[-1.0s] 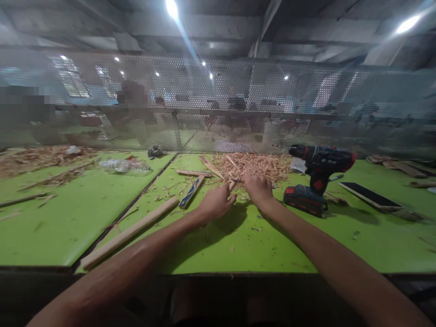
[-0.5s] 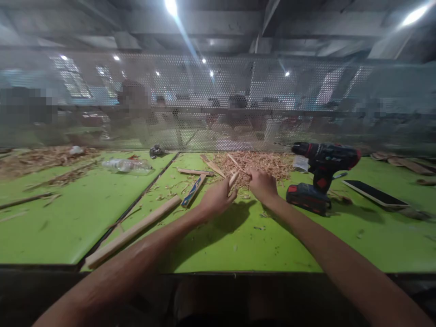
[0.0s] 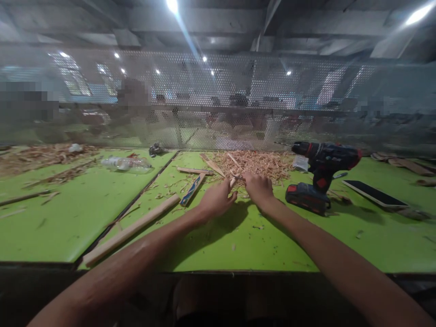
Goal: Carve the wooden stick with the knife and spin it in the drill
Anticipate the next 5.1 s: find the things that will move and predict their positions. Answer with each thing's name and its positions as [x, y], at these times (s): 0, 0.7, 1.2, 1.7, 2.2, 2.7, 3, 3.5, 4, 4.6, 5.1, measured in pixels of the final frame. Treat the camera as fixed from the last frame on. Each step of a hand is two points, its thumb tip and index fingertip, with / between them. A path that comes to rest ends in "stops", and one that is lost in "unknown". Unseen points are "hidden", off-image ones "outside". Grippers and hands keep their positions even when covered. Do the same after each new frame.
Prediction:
small carving knife: [241, 178] [255, 173] [240, 180] [241, 181] [244, 175] [239, 179] stops
left hand: [236, 192]/[231, 192] [237, 193]/[231, 195] [237, 194]/[233, 195] [236, 195]/[232, 198] [239, 192]/[232, 194] [238, 193]/[232, 196] [240, 195]/[232, 197] [241, 196]/[231, 197] [243, 199]/[234, 200] [237, 194]/[231, 197] [234, 197]/[230, 199]
right hand: [249, 179]/[246, 180] [257, 175]/[254, 173] [247, 178]/[246, 180] [253, 178]/[252, 180] [248, 176]/[247, 176] [248, 177]/[246, 179] [250, 176]/[248, 178] [250, 177]/[249, 179] [268, 175]/[266, 176] [249, 179]/[246, 180] [250, 179]/[249, 180]

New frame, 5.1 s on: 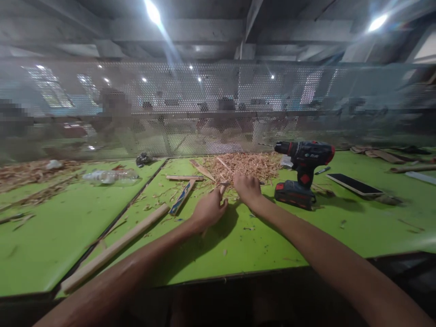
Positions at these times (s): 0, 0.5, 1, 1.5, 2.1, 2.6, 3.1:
short carved wooden stick: [221, 191] [223, 190] [221, 190] [224, 186] [221, 190] [227, 189] [208, 179]
left hand: [224, 200]/[220, 202] [226, 200]/[221, 202] [224, 199]/[221, 197] [225, 198]/[221, 197] [222, 201]/[221, 197] [226, 201]/[222, 200] [214, 184]/[208, 188]
right hand: [239, 180]/[239, 182] [255, 178]/[254, 181] [235, 178]/[236, 181] unknown

